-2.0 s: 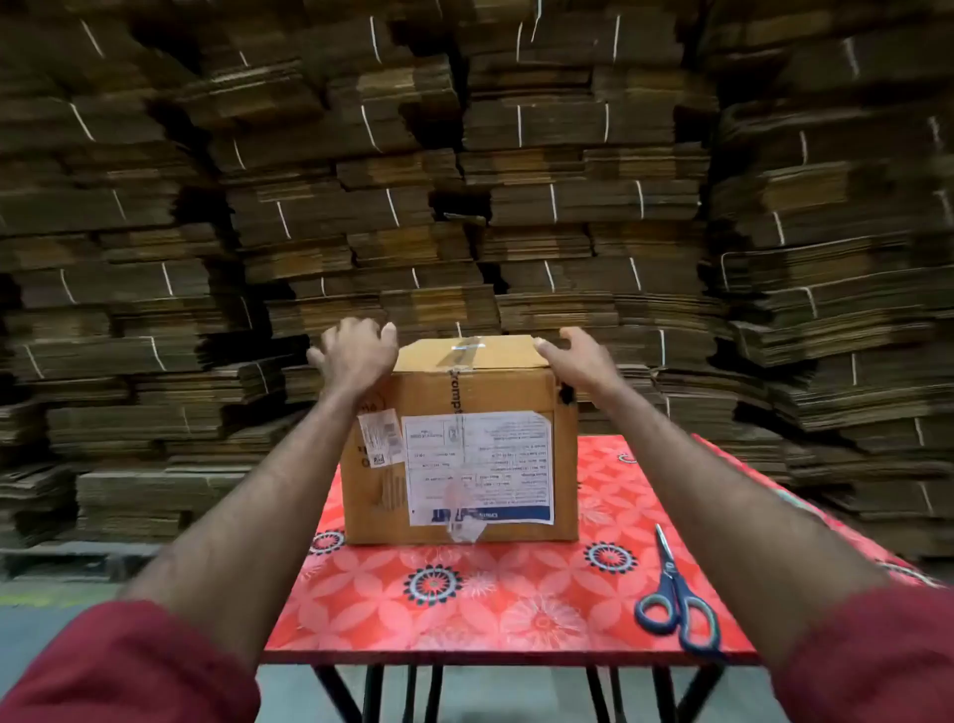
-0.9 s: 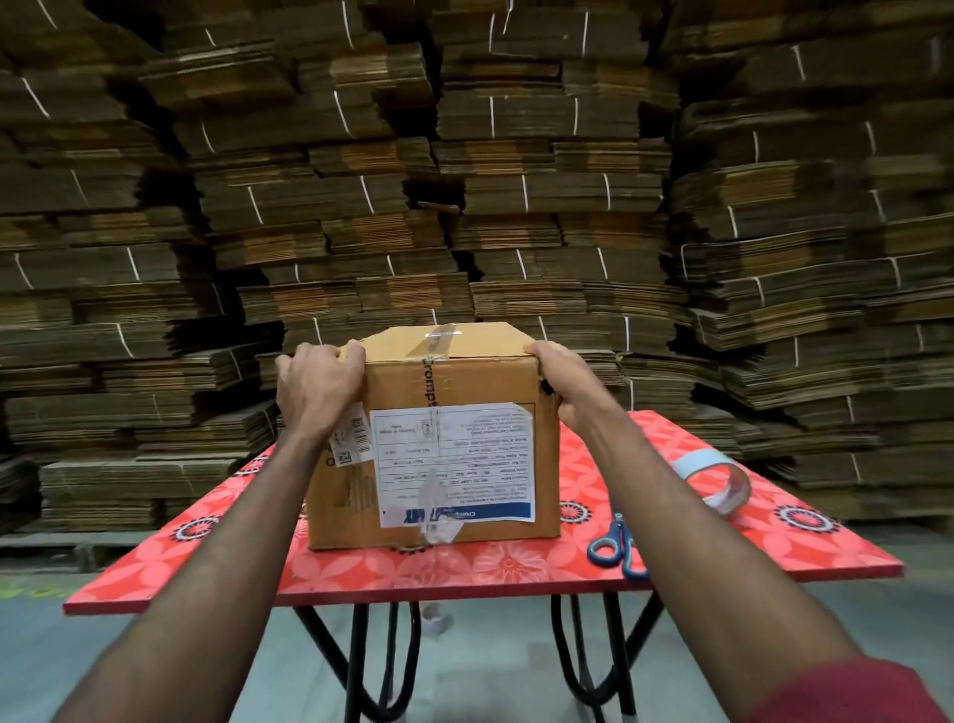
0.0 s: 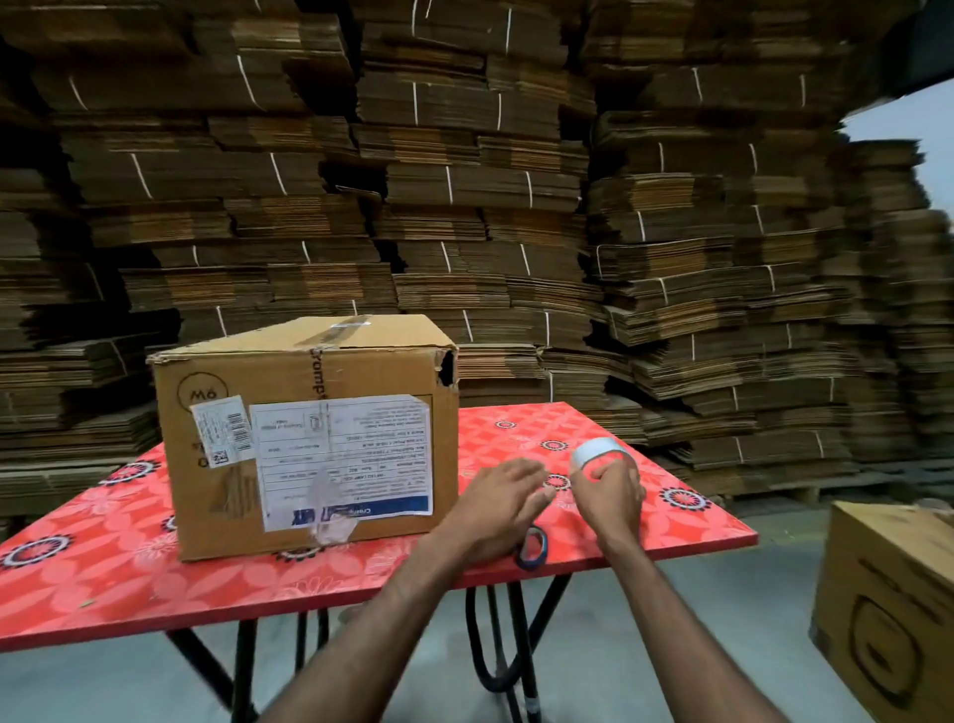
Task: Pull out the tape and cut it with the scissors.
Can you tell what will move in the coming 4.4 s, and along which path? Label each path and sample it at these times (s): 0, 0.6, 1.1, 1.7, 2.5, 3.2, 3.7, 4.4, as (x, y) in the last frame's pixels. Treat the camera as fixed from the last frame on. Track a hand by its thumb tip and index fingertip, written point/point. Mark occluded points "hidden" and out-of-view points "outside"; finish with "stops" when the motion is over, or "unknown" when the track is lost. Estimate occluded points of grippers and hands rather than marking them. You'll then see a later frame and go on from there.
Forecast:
roll of clear tape: (602, 464) (596, 462) (594, 390) (607, 399) (620, 461) stops
left hand: (551, 490)/(550, 470) (561, 488)/(552, 507) (551, 429)/(563, 437) (560, 445)/(566, 439) (526, 473)/(534, 468) (512, 472)/(520, 470) (516, 471)/(525, 469) (525, 468)/(529, 465)
right hand: (572, 473)/(588, 482) (572, 474)/(585, 488) (566, 394)/(581, 419) (572, 380)/(590, 424) (603, 436)/(603, 484) (597, 457)/(612, 514) (620, 470)/(618, 498) (535, 526)/(547, 503)

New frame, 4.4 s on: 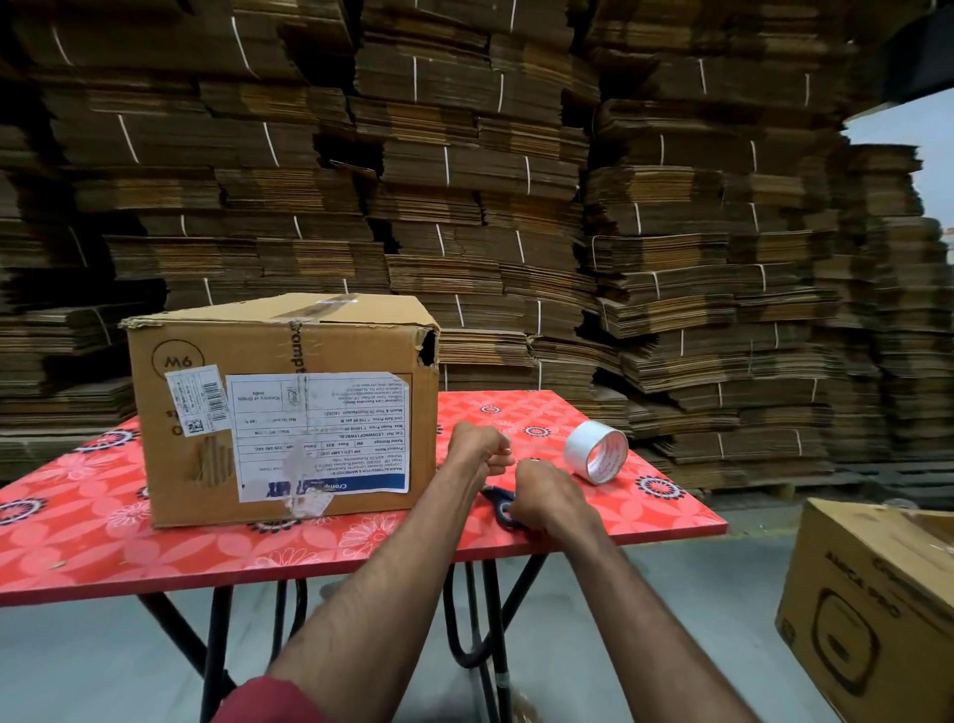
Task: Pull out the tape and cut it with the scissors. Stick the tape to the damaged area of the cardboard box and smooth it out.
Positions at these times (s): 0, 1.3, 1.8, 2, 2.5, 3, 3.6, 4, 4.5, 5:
blue-handled scissors: (502, 504) (616, 538) (611, 549) (605, 540) (597, 522) (578, 502) (570, 501) (564, 501) (552, 516) (536, 513)
strip of clear tape: hidden hidden hidden hidden hidden hidden hidden (512, 454) (513, 434) (496, 435)
left hand: (504, 451)/(508, 448) (502, 448)/(509, 448) (500, 447)/(508, 447) (502, 446)/(510, 447) (498, 449)/(506, 448) (497, 453)/(505, 450) (490, 453)/(498, 451) (494, 445)/(501, 443) (496, 442)/(506, 440) (479, 438)/(488, 436)
right hand: (510, 508)/(524, 486) (631, 542)/(588, 586) (619, 540)/(584, 585) (619, 526)/(584, 573) (608, 504)/(584, 554) (588, 494)/(562, 532) (570, 500)/(562, 505) (563, 503)/(560, 510) (553, 517)/(582, 505) (557, 448)/(567, 479)

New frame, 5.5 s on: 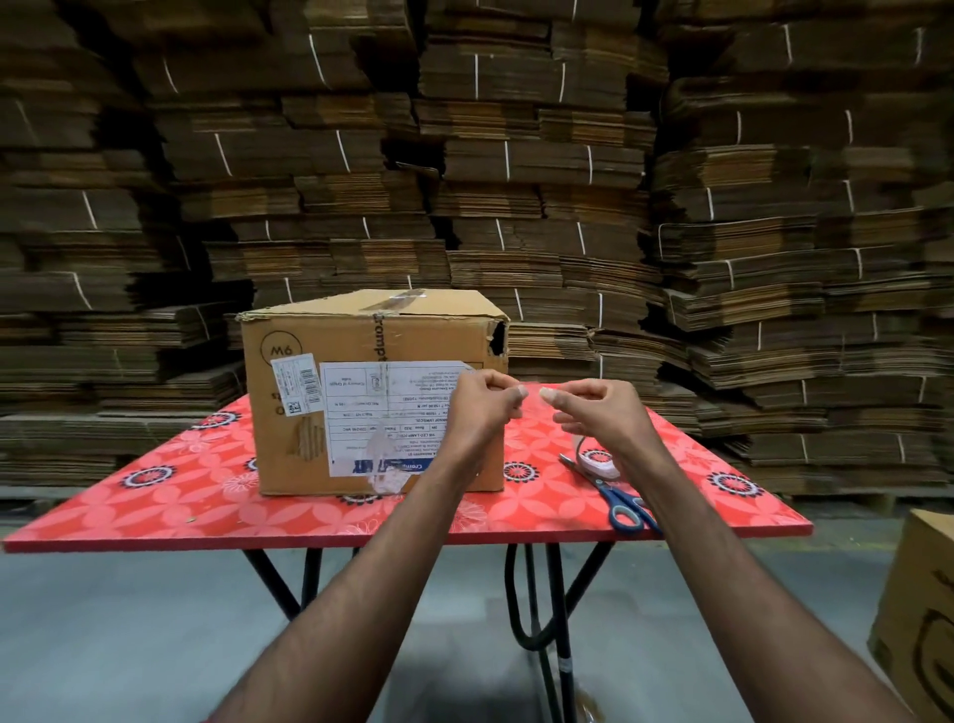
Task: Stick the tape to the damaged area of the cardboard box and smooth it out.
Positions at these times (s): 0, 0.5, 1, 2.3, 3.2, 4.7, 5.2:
strip of clear tape: (532, 392) (506, 365) (501, 370) (496, 339) (491, 336) stops
left hand: (523, 389)/(523, 392) (500, 362)/(497, 364) (499, 362)/(491, 362) (484, 321)/(477, 324) (473, 321)/(462, 308) (462, 316)/(460, 309) (464, 316)/(463, 310)
right hand: (542, 394)/(553, 397) (515, 347)/(514, 370) (506, 361)/(513, 358) (517, 330)/(514, 334) (526, 344)/(524, 331) (481, 370)/(480, 327) (503, 350)/(508, 311)

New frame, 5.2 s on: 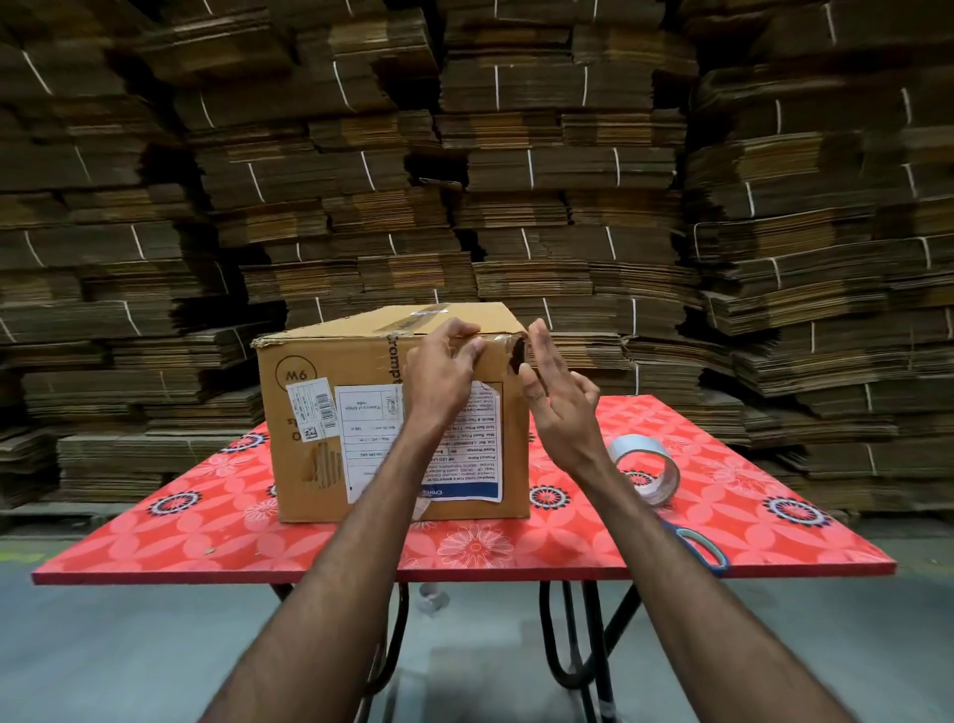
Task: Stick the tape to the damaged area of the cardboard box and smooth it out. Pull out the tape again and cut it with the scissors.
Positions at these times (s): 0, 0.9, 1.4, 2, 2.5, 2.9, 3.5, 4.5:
roll of clear tape: (641, 471) (641, 471) (641, 471) (641, 471) (641, 471) (630, 466) (645, 456) (652, 435)
left hand: (482, 334)/(481, 327) (481, 334)/(479, 326) (493, 366)/(476, 321) (490, 367)/(473, 320) (489, 370)/(468, 317) (593, 490)/(601, 489) (599, 495)/(613, 485) (633, 481)/(636, 482)
right hand: (525, 369)/(529, 326) (533, 375)/(527, 343) (492, 365)/(531, 363) (519, 377)/(530, 374) (533, 374)/(536, 378) (614, 467)/(643, 501) (637, 464)/(650, 483) (653, 425)/(658, 455)

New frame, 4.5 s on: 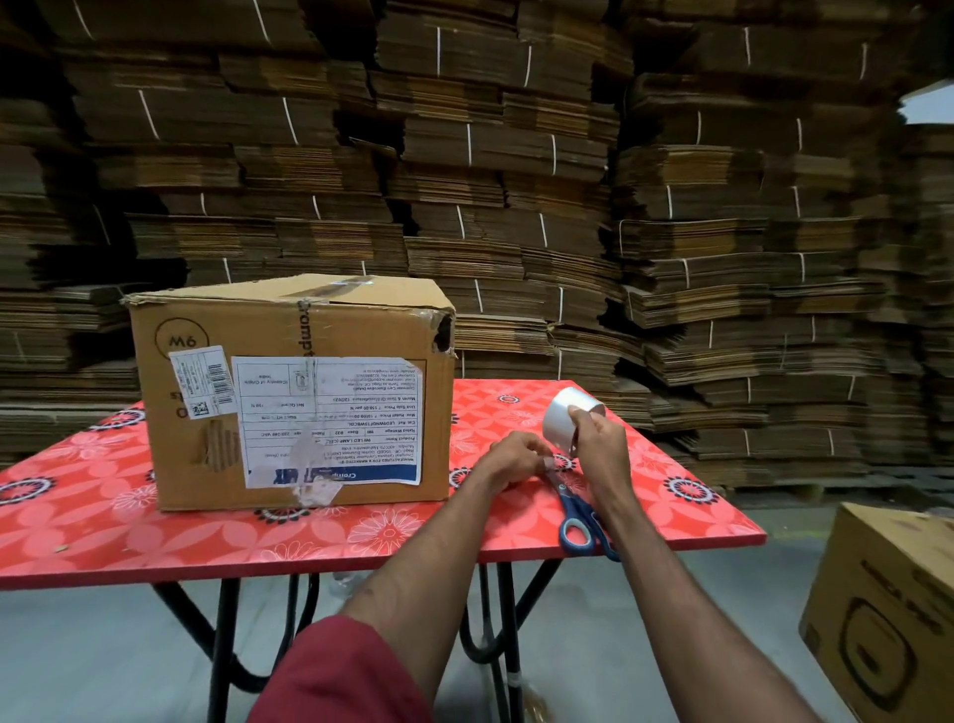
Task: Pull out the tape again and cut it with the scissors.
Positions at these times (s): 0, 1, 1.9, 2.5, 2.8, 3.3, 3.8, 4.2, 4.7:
roll of clear tape: (572, 419) (570, 402) (597, 418) (595, 437) (585, 443) stops
blue-handled scissors: (577, 514) (577, 514) (577, 514) (577, 514) (577, 514) (577, 514) (568, 520) (578, 535) (609, 591)
left hand: (551, 464)/(554, 464) (539, 433)/(532, 440) (528, 430)/(534, 433) (518, 450)/(522, 451) (516, 447)/(522, 449) (532, 422)/(537, 421) (524, 425)/(530, 425) (510, 440)/(516, 438) (511, 443)/(517, 444)
right hand: (573, 409)/(576, 439) (578, 394)/(566, 430) (604, 396)/(586, 420) (604, 400)/(588, 439) (598, 410)/(587, 457) (590, 462)/(597, 475) (573, 515)/(589, 501) (601, 528)/(616, 514) (632, 577)/(627, 593)

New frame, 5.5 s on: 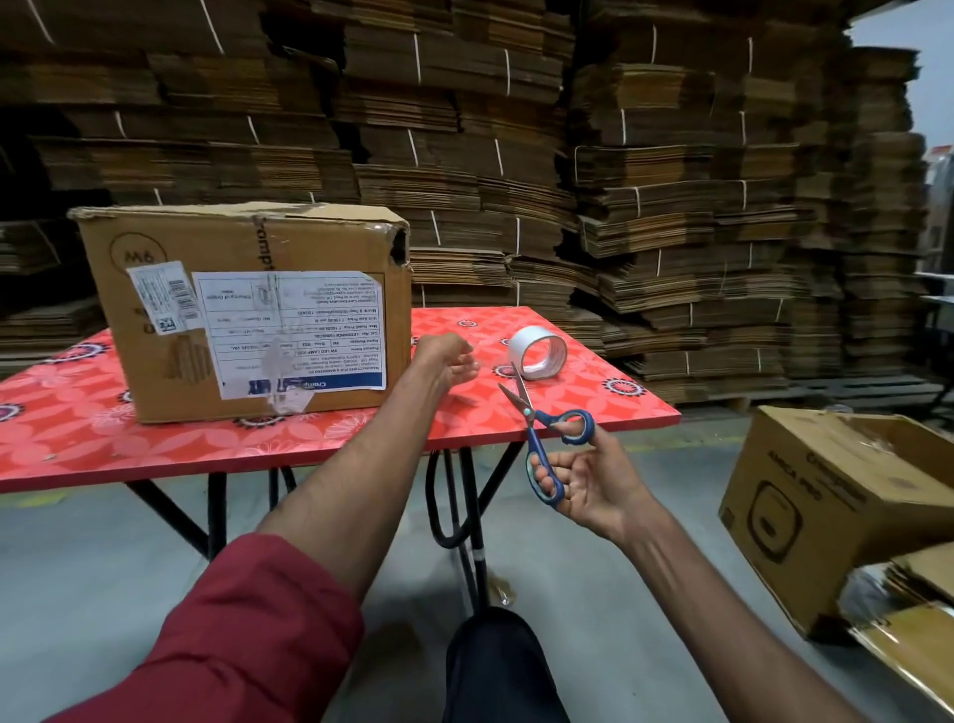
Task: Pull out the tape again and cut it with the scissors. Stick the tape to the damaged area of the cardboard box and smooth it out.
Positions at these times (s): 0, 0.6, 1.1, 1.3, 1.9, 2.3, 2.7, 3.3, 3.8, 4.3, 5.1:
blue-handled scissors: (541, 432) (523, 405) (520, 385) (518, 385) (515, 394) (505, 404) stops
strip of clear tape: hidden hidden hidden hidden (477, 355) (476, 323) (464, 312) (436, 314) (413, 311) (406, 293) (398, 265)
left hand: (468, 356)/(472, 352) (464, 369)/(464, 357) (462, 365)/(467, 356) (462, 365)/(467, 354) (466, 355)/(467, 347) (468, 331)/(473, 319) (447, 320)/(449, 309) (418, 323)/(421, 305) (384, 309)/(385, 290) (383, 287)/(386, 286) (367, 245)/(369, 247)
right hand: (550, 435)/(527, 464) (533, 401)/(512, 435) (526, 370)/(511, 408) (522, 383)/(509, 408) (517, 399)/(511, 402) (498, 409)/(522, 402) (506, 339)/(509, 360) (449, 306)/(449, 309) (439, 290)/(435, 292) (433, 278)/(435, 264) (421, 244)/(422, 240)

